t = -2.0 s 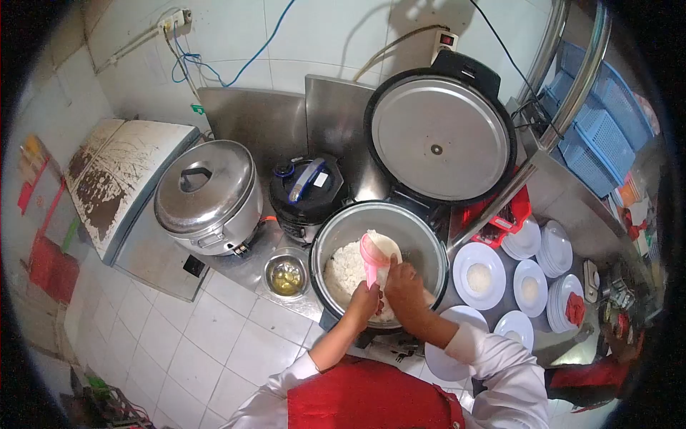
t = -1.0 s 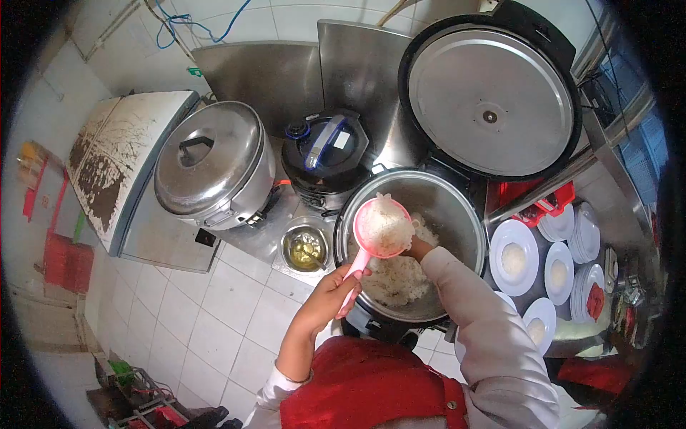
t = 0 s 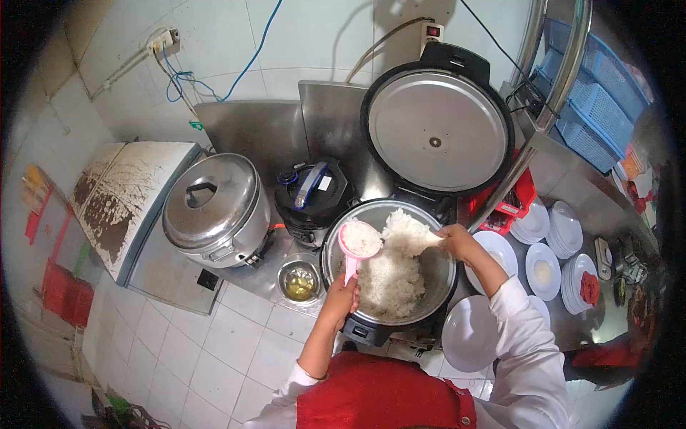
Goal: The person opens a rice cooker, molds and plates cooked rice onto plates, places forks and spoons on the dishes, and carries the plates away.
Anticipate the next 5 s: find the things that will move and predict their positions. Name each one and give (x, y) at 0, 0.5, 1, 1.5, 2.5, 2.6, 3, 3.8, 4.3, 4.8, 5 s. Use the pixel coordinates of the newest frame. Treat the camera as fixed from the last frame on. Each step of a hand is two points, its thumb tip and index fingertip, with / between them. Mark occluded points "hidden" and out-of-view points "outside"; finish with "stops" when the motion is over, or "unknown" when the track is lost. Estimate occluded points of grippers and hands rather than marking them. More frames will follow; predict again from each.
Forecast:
pink rice mold with handle: (358, 243) (380, 263) (383, 260) (386, 261) (393, 252) (391, 249) (387, 259) (382, 246) (391, 262) (383, 254) (378, 243)
cream rice paddle: (414, 235) (393, 255) (399, 236) (396, 252) (413, 231) (420, 233) (394, 249) (393, 248) (424, 230) (385, 237) (387, 238)
left hand: (357, 275)/(360, 276) (389, 287)/(388, 292) (389, 281)/(388, 287) (389, 288)/(388, 292) (390, 286)/(390, 292) (387, 281)/(387, 289) (384, 288)/(383, 293) (371, 281)/(370, 287) (373, 295)/(372, 296) (372, 283)/(369, 290) (371, 278)/(368, 284)
right hand: (439, 246)/(431, 242) (405, 293)/(406, 273) (418, 258)/(414, 248) (411, 275)/(409, 268) (429, 259)/(425, 249) (437, 258)/(432, 252) (408, 276)/(405, 268) (417, 277)/(412, 263) (437, 243)/(437, 238) (411, 249)/(405, 244) (419, 256)/(411, 257)

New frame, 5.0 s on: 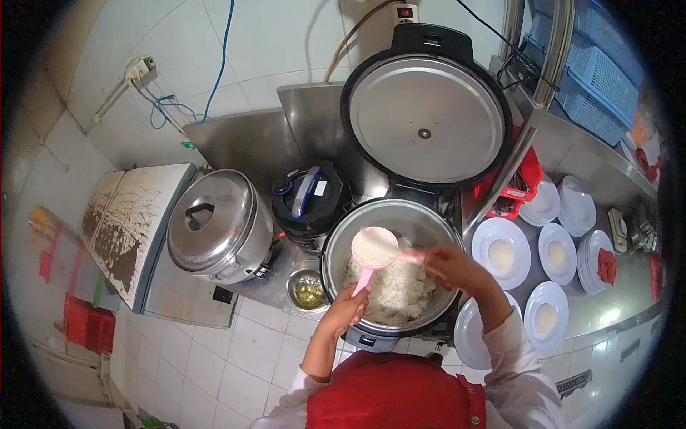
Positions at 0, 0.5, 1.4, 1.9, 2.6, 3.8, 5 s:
pink rice mold with handle: (374, 251) (378, 251) (374, 257) (382, 259) hidden (378, 255) (384, 263)
cream rice paddle: (381, 247) (382, 214) (385, 252) (389, 257) (396, 257) (387, 223) (383, 248)
right hand: (415, 264)/(408, 264) (413, 250)/(403, 250) (414, 279)/(410, 268) (416, 284)/(410, 276) (409, 265)/(411, 266) (422, 254)/(416, 233) (407, 282)/(402, 266)

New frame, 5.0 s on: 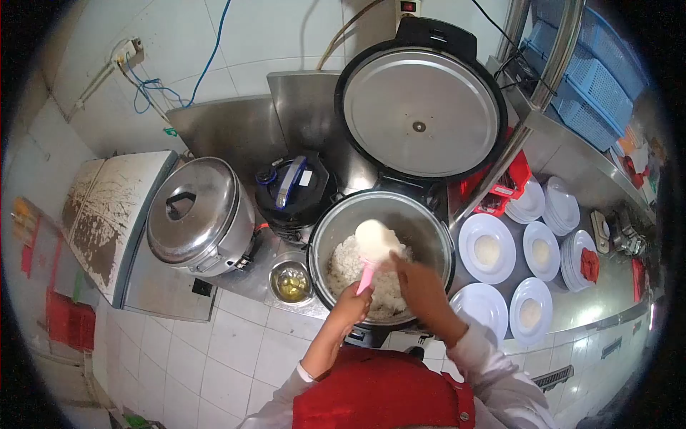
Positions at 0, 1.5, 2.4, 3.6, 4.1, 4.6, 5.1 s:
pink rice mold with handle: (374, 255) (375, 259) (370, 269) (367, 262) (373, 269) (368, 262) (366, 256)
cream rice paddle: (375, 240) (396, 242) (367, 251) (364, 269) (380, 249) (356, 267) (382, 241)
left hand: (374, 284)/(374, 290) (372, 296)/(371, 299) (365, 304)/(361, 311) (359, 301)/(355, 308) (364, 306)/(360, 312) (361, 301)/(360, 306) (366, 293)/(366, 295)
right hand: (400, 275)/(394, 258) (409, 278)/(406, 257) (408, 272)/(399, 253) (403, 298)/(393, 275) (407, 282)/(399, 259) (385, 297)/(379, 284) (403, 276)/(399, 255)

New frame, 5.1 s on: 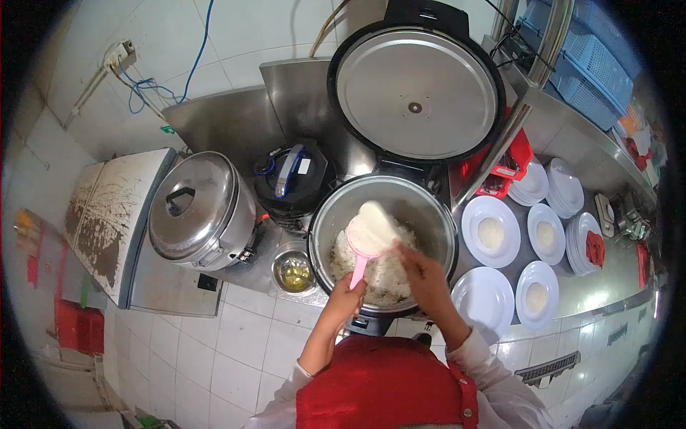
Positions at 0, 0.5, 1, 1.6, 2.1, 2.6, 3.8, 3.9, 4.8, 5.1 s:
pink rice mold with handle: (367, 241) (349, 226) (343, 230) (360, 251) (440, 264) (508, 284) (523, 275) (550, 233) (524, 163) (524, 163)
cream rice paddle: (379, 224) (374, 248) (389, 223) (491, 214) (534, 181) (541, 186) stops
left hand: (367, 280)/(368, 281) (355, 274)/(352, 269) (346, 273)/(344, 276) (363, 297)/(360, 297) (447, 302)/(450, 315) (511, 316)/(509, 331) (455, 324)/(451, 330) (457, 323)/(451, 329) (463, 333)/(452, 340) (462, 339)/(450, 346)
right hand: (404, 261)/(400, 239) (415, 296)/(400, 272) (416, 264)/(412, 234) (518, 249)/(518, 229) (533, 202)/(538, 196) (514, 311)/(501, 309) (541, 300)/(548, 284) (565, 257)/(569, 245) (487, 178)/(488, 171) (497, 164)/(498, 160)

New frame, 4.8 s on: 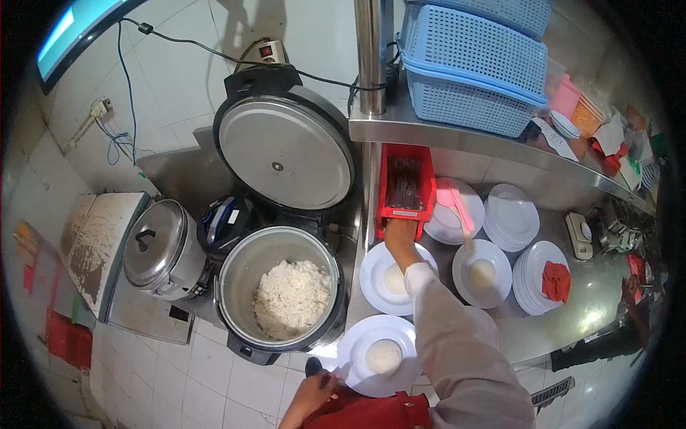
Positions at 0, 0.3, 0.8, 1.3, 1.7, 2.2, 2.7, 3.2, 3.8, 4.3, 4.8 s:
metal spoons: hidden hidden hidden (402, 238) (378, 287) (385, 292) (421, 289) (421, 337) (406, 358) stops
left hand: (337, 378)/(333, 383) (335, 383)/(330, 388) (330, 384)/(326, 389) (345, 349)/(352, 353) (388, 309)/(401, 306) (396, 312)/(407, 313) (432, 309)/(441, 314) (426, 353)/(442, 352) (374, 374)/(372, 362) (337, 374)/(342, 370) (373, 335)/(376, 329)
right hand: (390, 221)/(393, 213) (394, 205)/(399, 201) (397, 216)/(397, 214) (409, 264)/(404, 270) (402, 320)/(401, 321) (434, 296)/(437, 295) (490, 314)/(483, 312) (453, 362)/(451, 364) (422, 334)/(427, 338) (400, 218)/(404, 226) (489, 372)/(484, 374)

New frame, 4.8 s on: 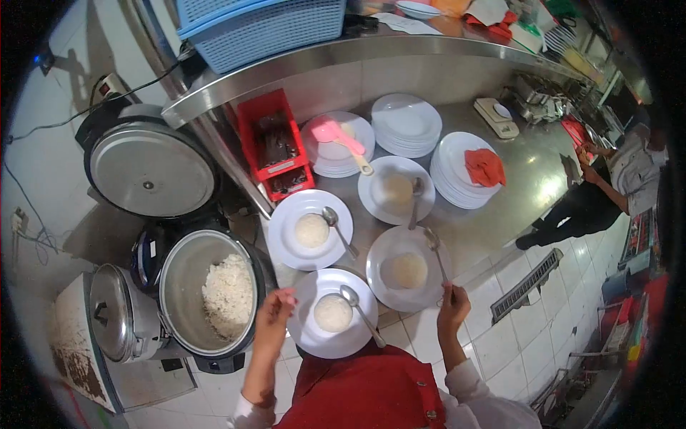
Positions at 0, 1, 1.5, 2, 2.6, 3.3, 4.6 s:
metal forks: hidden hidden (267, 120) (312, 162) (350, 210) (313, 239) hidden
left hand: (292, 301)/(294, 293) (280, 139)/(277, 142) (272, 133)/(268, 134) (319, 185)/(325, 193) (358, 229)/(366, 233) (313, 256)/(325, 245) (266, 330)/(270, 317)
right hand: (448, 285)/(445, 289) (356, 216)/(363, 204) (350, 198)/(355, 186) (355, 205)/(353, 204) (414, 219)/(416, 223) (351, 242)/(365, 245) (273, 139)/(275, 140)

